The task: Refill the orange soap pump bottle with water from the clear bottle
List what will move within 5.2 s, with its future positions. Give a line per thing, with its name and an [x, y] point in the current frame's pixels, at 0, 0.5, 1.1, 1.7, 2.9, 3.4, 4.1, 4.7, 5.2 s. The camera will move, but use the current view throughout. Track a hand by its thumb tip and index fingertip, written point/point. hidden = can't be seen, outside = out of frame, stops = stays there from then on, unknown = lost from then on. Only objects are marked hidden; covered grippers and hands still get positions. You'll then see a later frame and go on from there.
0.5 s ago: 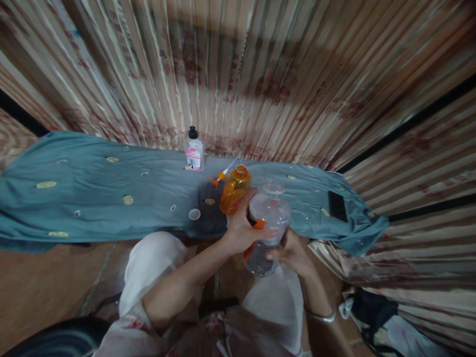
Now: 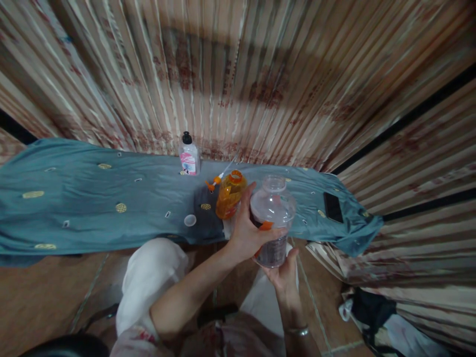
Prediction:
large clear plastic bottle with orange label: [272, 221] [275, 218] [278, 217] [286, 212] [299, 216] [300, 214] [302, 212] stops
orange translucent soap bottle: [231, 194] [231, 194] [232, 190] [238, 190] stops
left hand: [290, 230]/[256, 183] [290, 229]/[261, 184] [242, 206]/[223, 172] [243, 203]/[231, 176] [245, 204]/[236, 179] stops
right hand: [280, 258]/[255, 236] [291, 244]/[280, 238] [301, 233]/[287, 230] [310, 229]/[303, 223] [327, 233]/[315, 225] [327, 227]/[321, 223] [329, 221]/[324, 219] [331, 218]/[321, 212] [332, 218]/[323, 217]

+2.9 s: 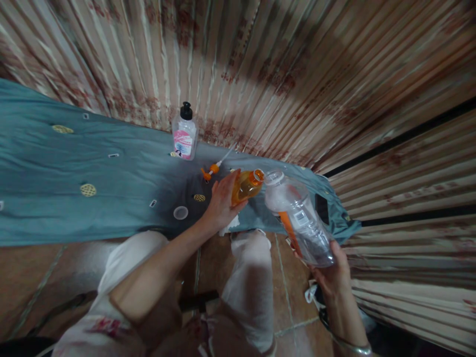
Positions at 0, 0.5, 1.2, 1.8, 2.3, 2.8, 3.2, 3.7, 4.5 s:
large clear plastic bottle with orange label: [299, 218] [301, 217] [305, 216] [306, 213] [308, 215] stops
right hand: [328, 240]/[313, 229] [329, 235]/[321, 229] [333, 229]/[326, 225] [337, 227]/[324, 218] [338, 227]/[326, 224] [341, 228]/[330, 225] stops

